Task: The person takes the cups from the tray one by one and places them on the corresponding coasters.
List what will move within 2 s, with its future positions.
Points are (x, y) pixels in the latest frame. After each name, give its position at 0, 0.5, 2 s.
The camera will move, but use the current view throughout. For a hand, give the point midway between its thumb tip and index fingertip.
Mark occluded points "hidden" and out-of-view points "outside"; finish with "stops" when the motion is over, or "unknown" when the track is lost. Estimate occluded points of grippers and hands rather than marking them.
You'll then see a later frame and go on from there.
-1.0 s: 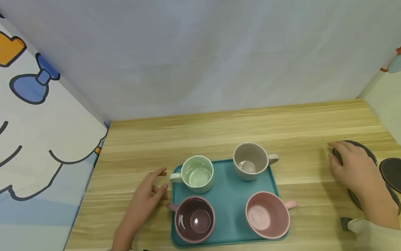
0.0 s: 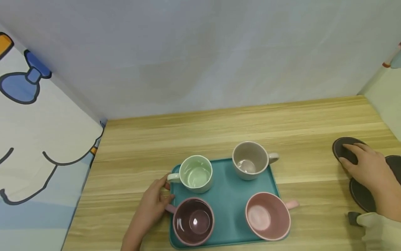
round black coaster: (352, 153) (352, 153) (274, 129)
right hand: (332, 148) (334, 152) (267, 133)

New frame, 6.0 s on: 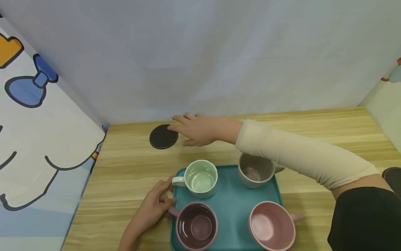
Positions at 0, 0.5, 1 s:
right hand: (174, 136) (205, 127) (232, 133)

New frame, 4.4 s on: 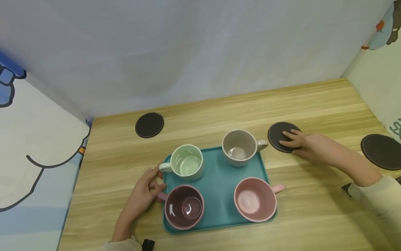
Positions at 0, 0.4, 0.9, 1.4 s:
round black coaster: (285, 137) (267, 130) (259, 127) (242, 122)
right hand: (280, 147) (264, 140) (256, 137) (241, 132)

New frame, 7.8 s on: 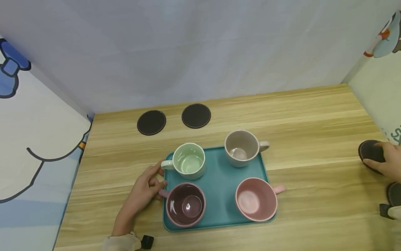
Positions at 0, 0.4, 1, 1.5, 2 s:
round black coaster: hidden hidden (365, 144) (345, 132) (322, 122)

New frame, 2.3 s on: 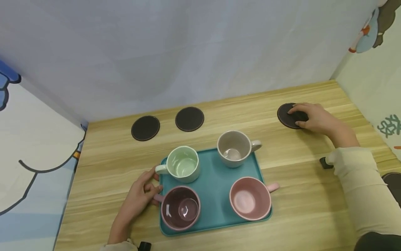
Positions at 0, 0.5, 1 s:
round black coaster: (293, 116) (270, 113) (253, 112)
right hand: (285, 119) (264, 118) (247, 116)

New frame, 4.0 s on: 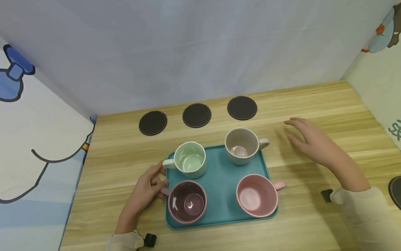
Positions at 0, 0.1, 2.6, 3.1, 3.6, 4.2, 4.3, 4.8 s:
round black coaster: (396, 192) (396, 192) hidden hidden hidden (347, 144) (342, 140) (325, 126)

